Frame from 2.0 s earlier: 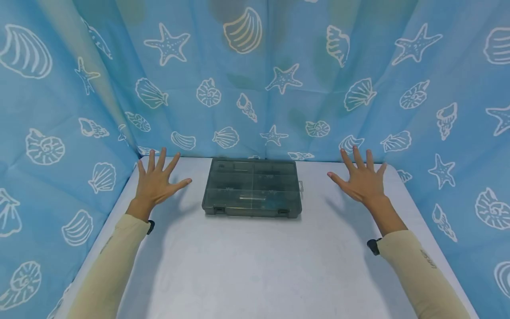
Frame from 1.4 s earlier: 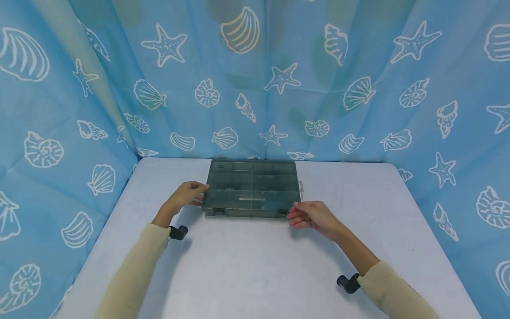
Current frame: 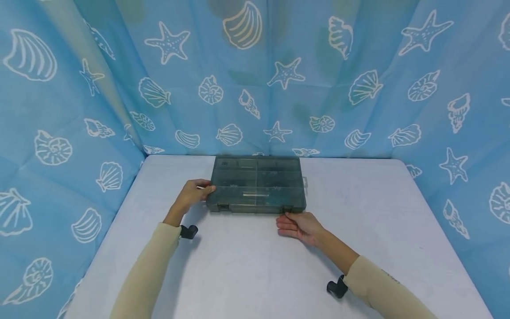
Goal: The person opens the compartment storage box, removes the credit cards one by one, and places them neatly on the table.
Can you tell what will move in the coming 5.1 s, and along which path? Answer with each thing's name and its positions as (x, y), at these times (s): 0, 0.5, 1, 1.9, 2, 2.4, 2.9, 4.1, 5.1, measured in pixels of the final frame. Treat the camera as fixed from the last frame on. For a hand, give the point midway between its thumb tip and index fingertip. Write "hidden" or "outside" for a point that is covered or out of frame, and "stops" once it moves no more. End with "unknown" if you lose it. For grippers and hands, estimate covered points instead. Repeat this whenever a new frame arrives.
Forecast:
translucent gray storage box lid: (257, 182) (258, 181) (257, 181) (257, 181) (258, 181) (257, 181) (257, 166) (259, 130) (259, 130)
left hand: (218, 184) (219, 183) (219, 183) (218, 183) (219, 183) (219, 184) (210, 160) (214, 123) (214, 174)
right hand: (285, 213) (243, 213) (223, 205) (229, 216) (244, 207) (305, 189) (312, 166) (311, 118) (286, 156)

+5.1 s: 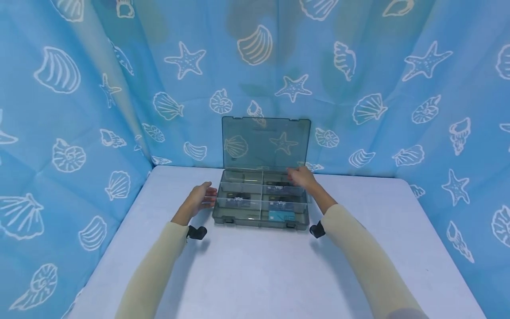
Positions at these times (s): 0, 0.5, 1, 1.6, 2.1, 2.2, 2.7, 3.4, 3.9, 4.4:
black VIP card: (277, 187) (275, 186) (274, 184) (275, 182) (292, 173) (298, 174) (318, 182) (320, 192) stops
left hand: (220, 185) (219, 193) stops
right hand: (292, 170) (293, 169) (289, 174) (287, 177) (306, 169) (312, 170) (331, 178) (335, 187) (331, 190) (329, 192)

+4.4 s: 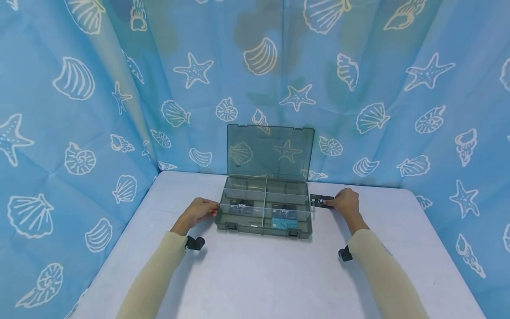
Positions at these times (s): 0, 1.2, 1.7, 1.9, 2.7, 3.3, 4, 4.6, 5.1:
black VIP card: (284, 211) (280, 210) (277, 210) (277, 209) (278, 208) (278, 205) (293, 194) (331, 200) (325, 214)
right hand: (332, 200) (293, 200) (292, 200) (292, 198) (290, 197) (290, 198) (308, 188) (345, 192) (337, 206)

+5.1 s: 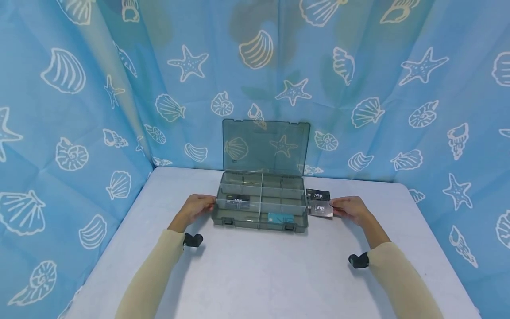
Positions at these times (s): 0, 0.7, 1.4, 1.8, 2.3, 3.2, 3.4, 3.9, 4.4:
right hand: (332, 201) (329, 204) (329, 206) (330, 205) (330, 200) (288, 204) (288, 204) (291, 205) (288, 209)

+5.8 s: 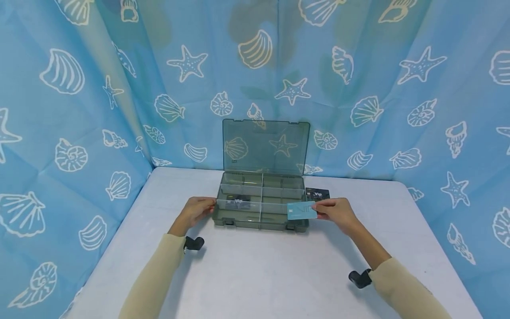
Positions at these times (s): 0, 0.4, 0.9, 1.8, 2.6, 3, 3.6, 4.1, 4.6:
teal VIP card: (302, 210) (330, 206) (323, 221) (319, 221) (320, 222) (319, 220) stops
right hand: (316, 204) (343, 200) (336, 215) (334, 220) (335, 220) (335, 220) (330, 206) (264, 180) (249, 183)

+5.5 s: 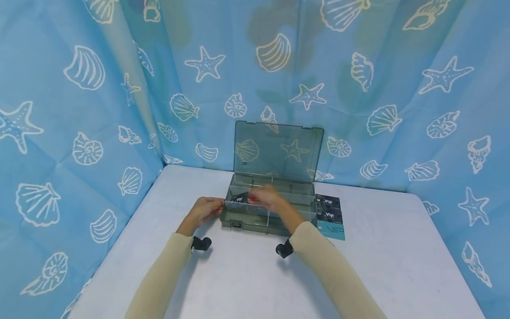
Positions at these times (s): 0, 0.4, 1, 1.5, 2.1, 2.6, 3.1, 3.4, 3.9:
black VIP card: (242, 198) (240, 198) (242, 194) (263, 196) (304, 209) (326, 228) (335, 242) (332, 246) (332, 247)
right hand: (252, 191) (249, 192) (252, 188) (277, 189) (319, 204) (340, 222) (348, 237) (346, 241) (345, 244)

